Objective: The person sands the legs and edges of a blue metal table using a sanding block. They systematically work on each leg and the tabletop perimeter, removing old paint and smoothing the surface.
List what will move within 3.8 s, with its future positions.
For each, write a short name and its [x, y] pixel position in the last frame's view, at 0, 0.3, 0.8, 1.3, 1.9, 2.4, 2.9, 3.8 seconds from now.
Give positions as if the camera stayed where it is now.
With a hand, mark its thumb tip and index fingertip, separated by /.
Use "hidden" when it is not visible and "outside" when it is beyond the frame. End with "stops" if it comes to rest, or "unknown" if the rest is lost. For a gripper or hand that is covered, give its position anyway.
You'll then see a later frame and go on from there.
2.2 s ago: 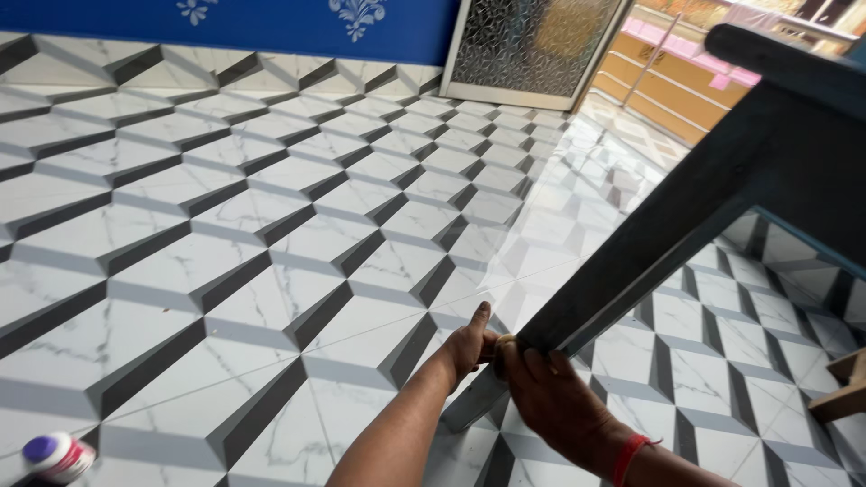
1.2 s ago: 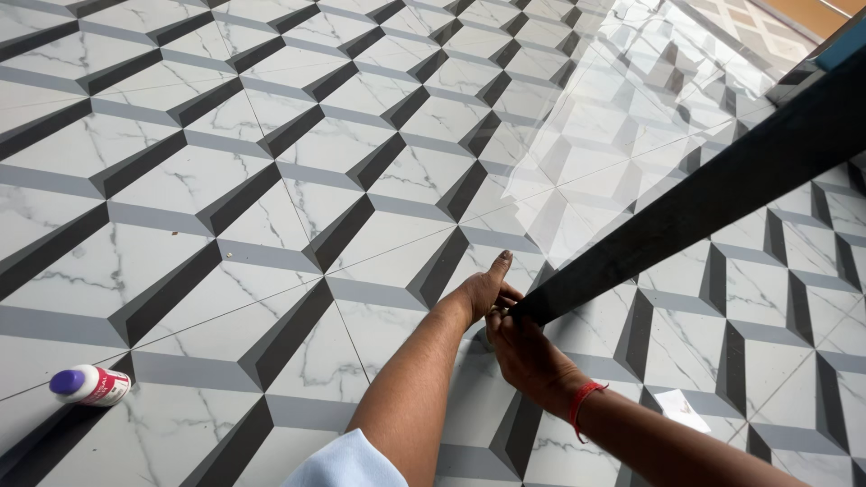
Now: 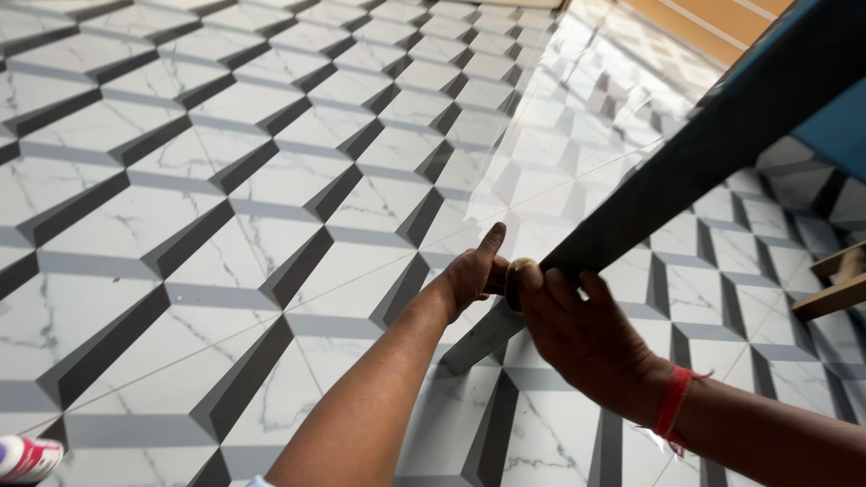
yellowish sanding block: [518, 281] [618, 181] [827, 4] outside outside outside [736, 61] hidden
left hand: [498, 223]/[524, 279] [567, 138]/[617, 185] [759, 24]/[762, 15] [754, 45]/[738, 15] [742, 43]/[739, 31] [710, 46]/[744, 46] [640, 45]/[714, 65] [568, 217]/[559, 259]
right hand: [563, 316]/[545, 285] [655, 235]/[628, 181] [838, 100]/[850, 9] [816, 84]/outside outside outside [757, 155]/[757, 71] [516, 369]/[512, 351]

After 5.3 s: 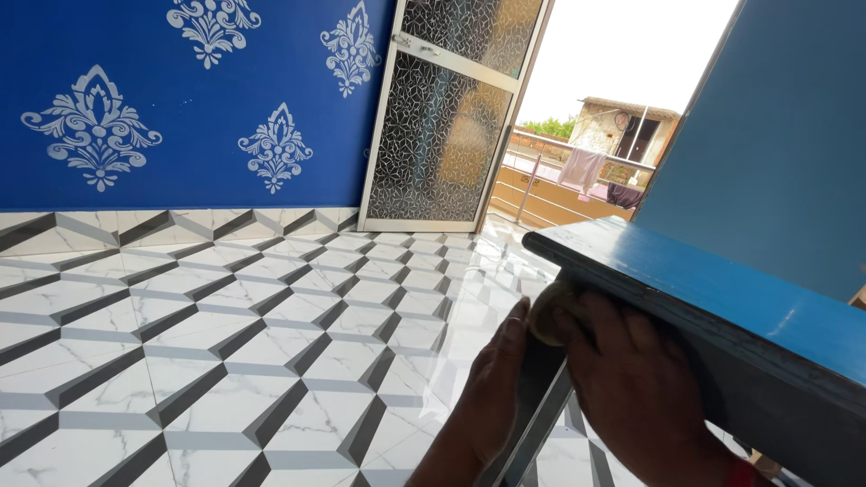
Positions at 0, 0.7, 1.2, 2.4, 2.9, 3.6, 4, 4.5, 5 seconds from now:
yellowish sanding block: [549, 313] [561, 389] [571, 372] outside outside outside outside [506, 461] [505, 460]
left hand: [509, 321]/[529, 306] [548, 336]/[545, 296] [545, 345]/[540, 303] [462, 472]/outside outside [471, 468]/outside outside/[477, 472] outside/[477, 481] outside/[479, 475]
right hand: [580, 358]/[558, 313] [572, 374]/[579, 361] [566, 373]/[568, 363] outside outside outside outside [506, 469]/[504, 470] [507, 464]/[504, 469]

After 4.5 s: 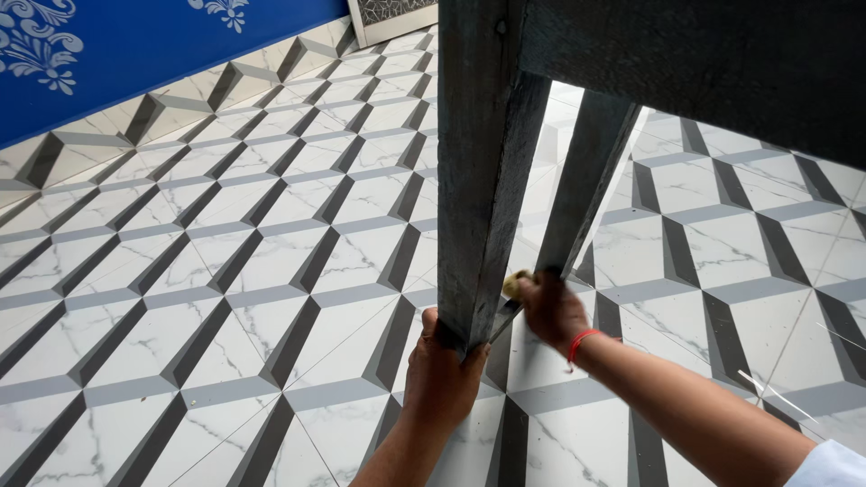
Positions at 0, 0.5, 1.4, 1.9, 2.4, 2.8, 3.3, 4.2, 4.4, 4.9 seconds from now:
yellowish sanding block: [516, 284] [515, 282] [511, 291] [512, 295] [502, 316] [540, 299] [524, 309] [505, 344] [509, 341] [508, 376]
right hand: [515, 293]/[516, 293] [517, 287]/[517, 292] [515, 301]/[513, 299] [516, 287]/[507, 296] [502, 346]/[498, 326] [546, 289]/[543, 293] [523, 314]/[515, 324] [502, 335]/[497, 342] [510, 345]/[502, 350] [512, 373]/[498, 377]

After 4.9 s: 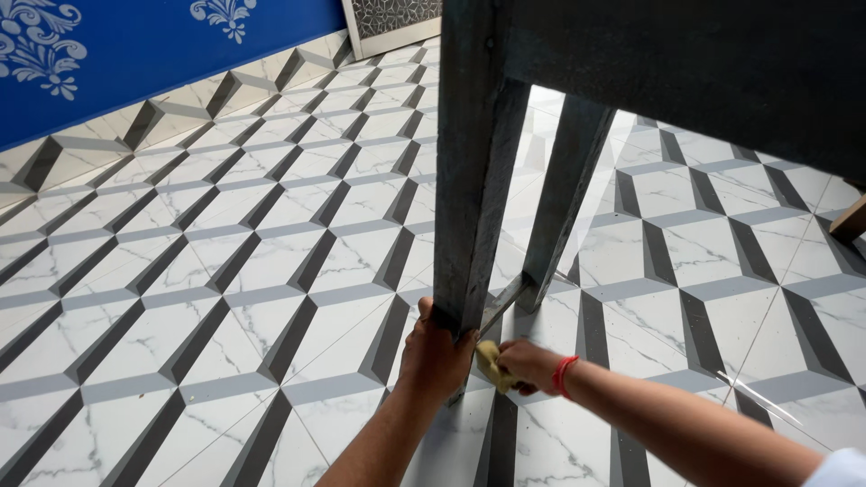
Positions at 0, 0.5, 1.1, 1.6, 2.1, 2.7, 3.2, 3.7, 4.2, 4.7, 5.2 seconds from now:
yellowish sanding block: [492, 364] [479, 369] [481, 368] [510, 338] [524, 268] [561, 166] [568, 163] [560, 171] [552, 180] [547, 197] [533, 251]
left hand: [473, 330]/[441, 308] [471, 329]/[439, 308] [470, 333]/[441, 312] [472, 333]/[443, 313] [466, 337]/[443, 315] [522, 245]/[494, 196] [565, 267]/[552, 249] [590, 297]/[534, 212] [571, 305]/[517, 231] [555, 321]/[509, 263] [551, 329]/[508, 270]
right hand: [496, 361]/[483, 366] [477, 360]/[463, 365] [471, 377]/[464, 375] [513, 334]/[511, 337] [552, 278]/[526, 261] [585, 188]/[574, 157] [586, 163]/[593, 139] [620, 135]/[592, 101] [583, 202]/[557, 167] [566, 217]/[555, 197] [543, 256]/[545, 250]

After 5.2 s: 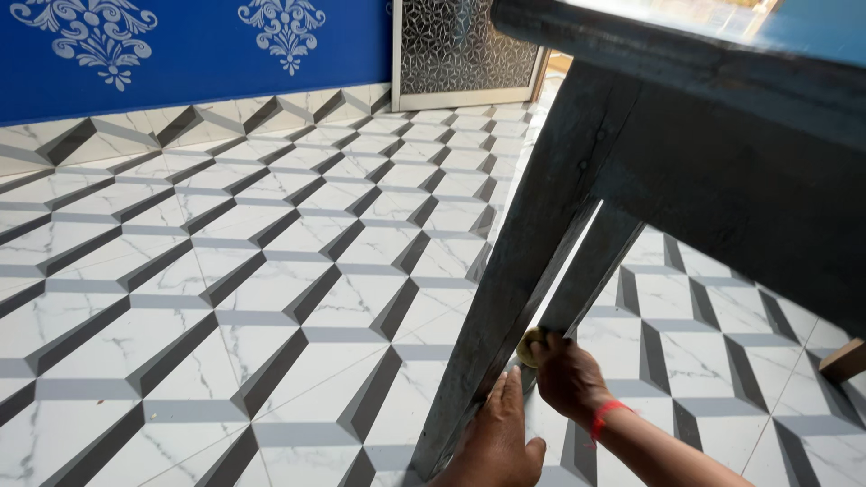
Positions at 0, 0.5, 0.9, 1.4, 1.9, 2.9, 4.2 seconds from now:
yellowish sanding block: [530, 346] [609, 338] [591, 300] [624, 268] [645, 241] [632, 256] [637, 268]
left hand: [544, 443]/[507, 369] [598, 407]/[556, 325] [604, 405]/[560, 326] [603, 379]/[568, 304] [605, 386]/[573, 309] [593, 405]/[556, 328] [593, 412]/[557, 336]
right hand: [539, 354]/[541, 347] [632, 349]/[627, 332] [610, 292]/[602, 285] [639, 270]/[624, 267] [648, 254]/[643, 232] [631, 265]/[646, 257] [636, 277]/[648, 269]

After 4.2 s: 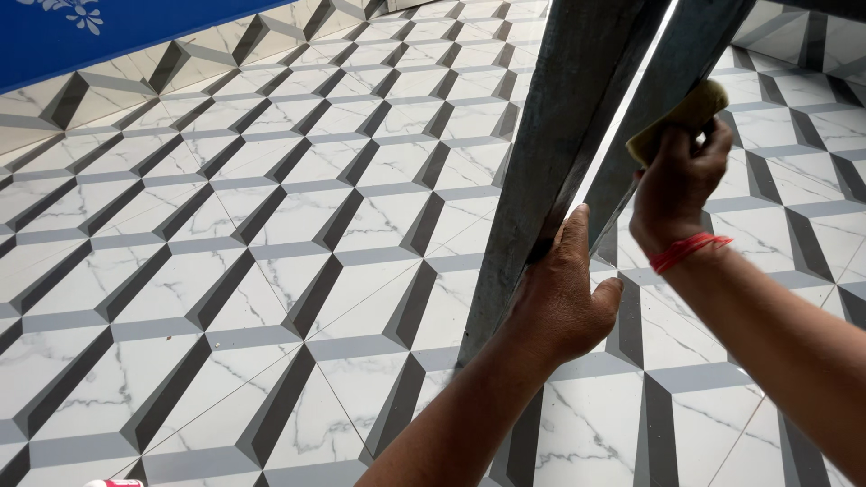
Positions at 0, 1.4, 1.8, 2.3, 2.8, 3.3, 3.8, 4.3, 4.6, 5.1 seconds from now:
yellowish sanding block: [677, 120] [638, 185] [622, 200] [609, 235] [592, 261] [583, 272] [561, 289] [565, 294] [567, 297] [570, 302]
left hand: [617, 284]/[574, 207] [612, 289]/[567, 212] [607, 291]/[566, 213] [595, 301]/[552, 241] [577, 298]/[542, 242] [572, 305]/[531, 246] [567, 352]/[527, 298] [559, 352]/[520, 303] stops
right hand: [675, 131]/[691, 120] [645, 171]/[652, 174] [625, 193]/[636, 192] [609, 241]/[606, 240] [587, 267]/[585, 267] [584, 266]/[582, 274] [570, 297]/[575, 292] [568, 295]/[555, 276] [565, 305]/[561, 291] [578, 295]/[568, 299]

